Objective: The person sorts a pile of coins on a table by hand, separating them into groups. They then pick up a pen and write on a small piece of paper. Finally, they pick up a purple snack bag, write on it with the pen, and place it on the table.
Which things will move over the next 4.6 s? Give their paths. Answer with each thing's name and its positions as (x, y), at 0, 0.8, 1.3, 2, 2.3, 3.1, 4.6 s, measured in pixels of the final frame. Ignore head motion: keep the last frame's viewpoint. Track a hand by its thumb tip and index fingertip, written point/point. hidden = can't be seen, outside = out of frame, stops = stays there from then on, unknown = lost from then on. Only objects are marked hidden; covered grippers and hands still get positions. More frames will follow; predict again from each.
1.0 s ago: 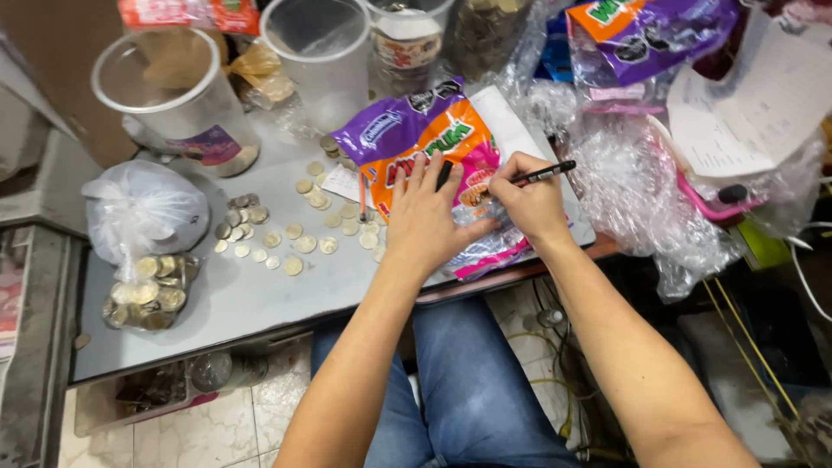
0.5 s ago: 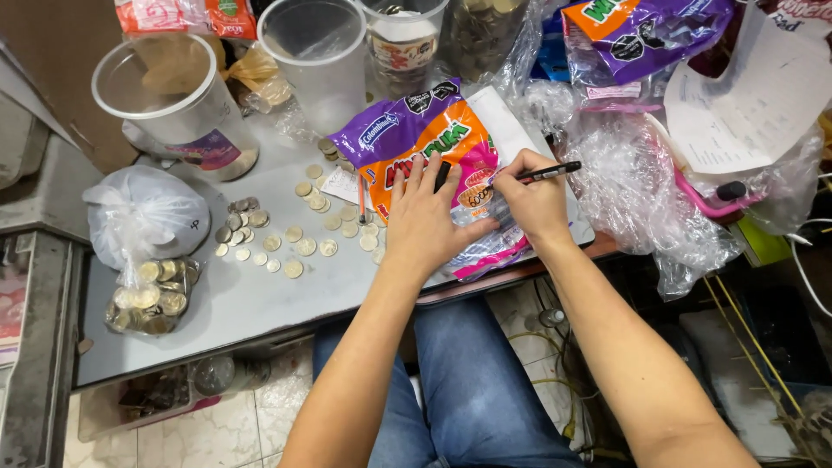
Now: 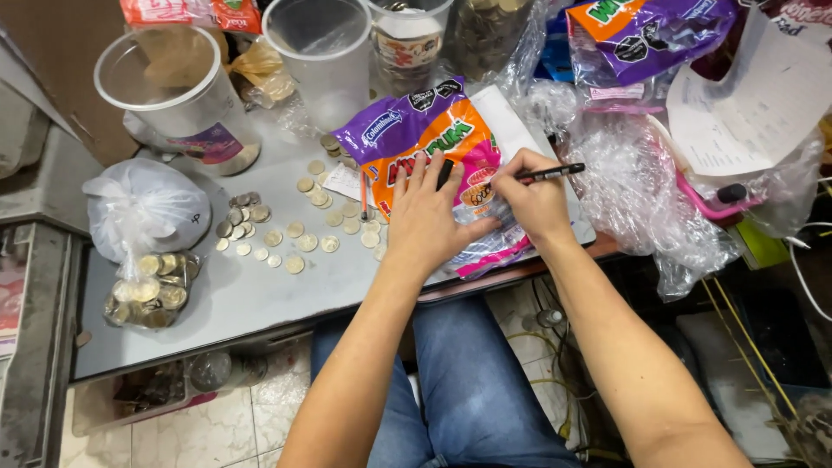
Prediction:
purple and orange snack bag: (437, 169) (436, 169) (435, 168) (444, 176) (444, 176) (464, 180) (341, 118)
black marker pen: (543, 174) (534, 187) (542, 181) (510, 144) (507, 157) (551, 140) (551, 140)
black marker cap: (445, 173) (445, 173) (444, 170) (458, 183) (459, 183) (509, 124) (509, 124)
left hand: (499, 225)/(460, 168) (500, 226)/(461, 167) (497, 223)/(463, 166) (465, 198)/(475, 205) (459, 194)/(472, 202) (406, 140)/(359, 83) (251, 105)/(342, 72)
right hand: (488, 181)/(489, 182) (484, 201)/(487, 203) (503, 179)/(506, 180) (458, 173)/(462, 161) (467, 172)/(466, 161) (522, 117)/(542, 78) (480, 21)/outside

